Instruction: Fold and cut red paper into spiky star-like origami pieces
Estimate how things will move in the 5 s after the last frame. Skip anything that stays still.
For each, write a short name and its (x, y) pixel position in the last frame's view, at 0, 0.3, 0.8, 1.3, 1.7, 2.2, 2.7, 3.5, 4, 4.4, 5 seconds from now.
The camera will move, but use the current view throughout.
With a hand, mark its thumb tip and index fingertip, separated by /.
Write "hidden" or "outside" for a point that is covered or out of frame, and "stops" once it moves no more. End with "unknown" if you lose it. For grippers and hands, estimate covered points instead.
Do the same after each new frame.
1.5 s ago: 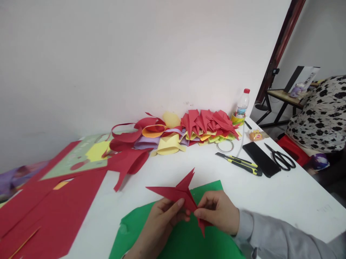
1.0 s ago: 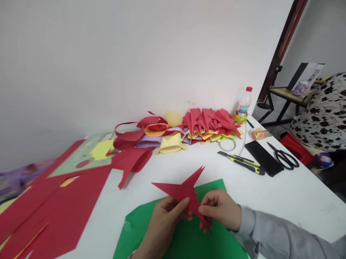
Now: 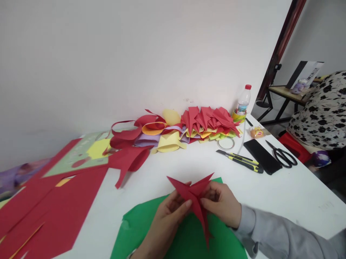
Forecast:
spiky red origami piece: (193, 194) (198, 187) (194, 186) (193, 184) (195, 184) (194, 184) (197, 187) stops
left hand: (195, 200)/(194, 186) (200, 208)/(188, 209) (192, 194)/(193, 195) (190, 194)/(192, 195) (191, 195)/(194, 197) (190, 192)/(193, 195) (193, 196)/(194, 193) (188, 189)/(193, 181) (210, 216)/(209, 210) (209, 214)/(208, 217) (206, 214)/(203, 210)
right hand: (196, 202)/(200, 200) (202, 194)/(204, 193) (199, 190)/(209, 193) (196, 198)/(205, 197) (200, 203)/(204, 193) (199, 208)/(206, 195) (198, 193)/(210, 198) (204, 183)/(204, 193) (205, 181)/(207, 194) (205, 181)/(211, 194) (205, 181)/(214, 195)

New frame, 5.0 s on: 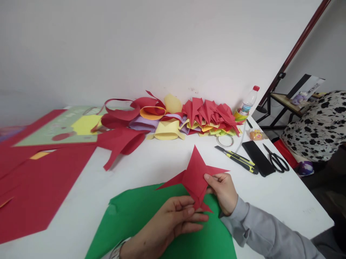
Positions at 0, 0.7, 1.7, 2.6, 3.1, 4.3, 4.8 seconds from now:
spiky red origami piece: (196, 179) (197, 178) (196, 180) (193, 183) (185, 178) (186, 183) (185, 179)
left hand: (202, 208)/(198, 204) (203, 210)/(201, 205) (201, 201)/(204, 200) (200, 206)/(202, 211) (200, 201)/(200, 204) (195, 199)/(185, 214) (193, 195)/(189, 204)
right hand: (204, 175)/(210, 189) (205, 172)/(204, 181) (203, 175)/(201, 183) (201, 178)/(200, 187) (191, 204)/(193, 186) (196, 203)/(191, 198) (191, 201)/(193, 191)

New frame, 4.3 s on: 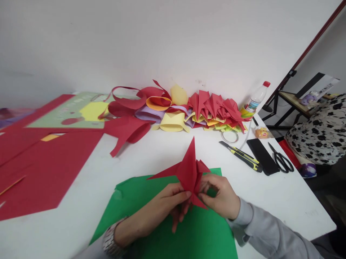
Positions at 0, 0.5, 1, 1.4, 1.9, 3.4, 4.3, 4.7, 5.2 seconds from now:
spiky red origami piece: (190, 175) (190, 171) (194, 175) (195, 172) (198, 181) (193, 188) (193, 193) (194, 186) (194, 188)
left hand: (199, 191)/(188, 205) (197, 187)/(192, 196) (194, 185)/(189, 207) (195, 185)/(194, 189) (183, 183)/(194, 173) (172, 185)/(188, 181) (181, 199)/(187, 203) (181, 190)/(183, 195) (177, 188)/(170, 196)
right hand: (199, 195)/(195, 190) (194, 193)/(196, 184) (197, 181)/(210, 186) (200, 177)/(207, 183) (197, 183)/(202, 184) (196, 219)/(194, 175) (201, 197)/(200, 195) (201, 189)/(205, 194) (205, 183)/(210, 187)

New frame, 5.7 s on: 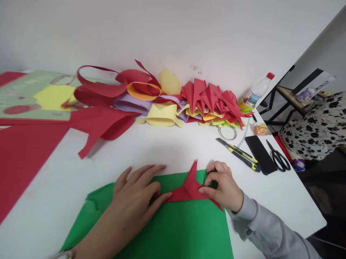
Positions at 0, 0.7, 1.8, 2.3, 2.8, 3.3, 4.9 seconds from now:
spiky red origami piece: (190, 190) (190, 195) (179, 188) (182, 186) (183, 184) (182, 188) (178, 208)
right hand: (199, 191)/(205, 189) (200, 201)/(205, 198) (220, 182)/(195, 184) (196, 188)/(192, 190) (206, 176)/(194, 181) (197, 187)/(190, 185) (216, 178)/(203, 173)

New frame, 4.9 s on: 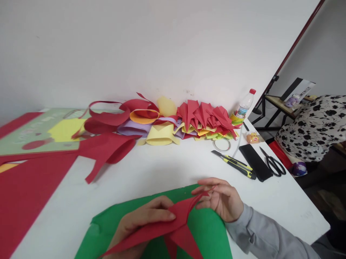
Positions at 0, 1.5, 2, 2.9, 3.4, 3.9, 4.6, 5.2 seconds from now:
spiky red origami piece: (176, 219) (188, 213) (188, 210) (194, 192) (188, 207) (188, 206) (187, 199) (189, 208)
left hand: (165, 219)/(174, 221) (167, 202)/(171, 190) (183, 216)/(188, 215) (175, 208)/(175, 197) (177, 219)/(175, 186) (180, 228)/(180, 189) (176, 214)/(181, 190) (188, 215)/(193, 201)
right hand: (210, 188)/(198, 185) (202, 216)/(195, 197) (198, 211)/(196, 185) (204, 189)/(205, 173) (195, 206)/(195, 186) (194, 207)/(191, 190) (195, 200)/(195, 202) (189, 204)/(189, 203)

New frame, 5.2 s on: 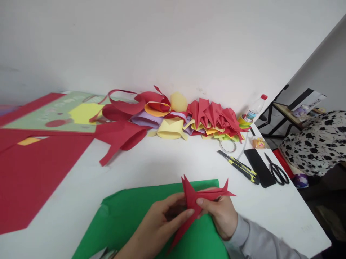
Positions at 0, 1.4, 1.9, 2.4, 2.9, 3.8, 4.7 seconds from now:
spiky red origami piece: (195, 203) (196, 200) (197, 198) (221, 193) (223, 192) (192, 200) (194, 206)
left hand: (193, 210)/(198, 197) (196, 216)/(194, 203) (195, 216)/(193, 204) (195, 215)/(193, 205) (196, 217)/(192, 210) (192, 202)/(192, 201) (186, 208)/(185, 214)
right hand: (196, 200)/(194, 199) (208, 185)/(204, 193) (208, 185)/(204, 192) (215, 182)/(212, 186) (216, 181)/(214, 184) (199, 197)/(197, 205) (198, 209)/(197, 201)

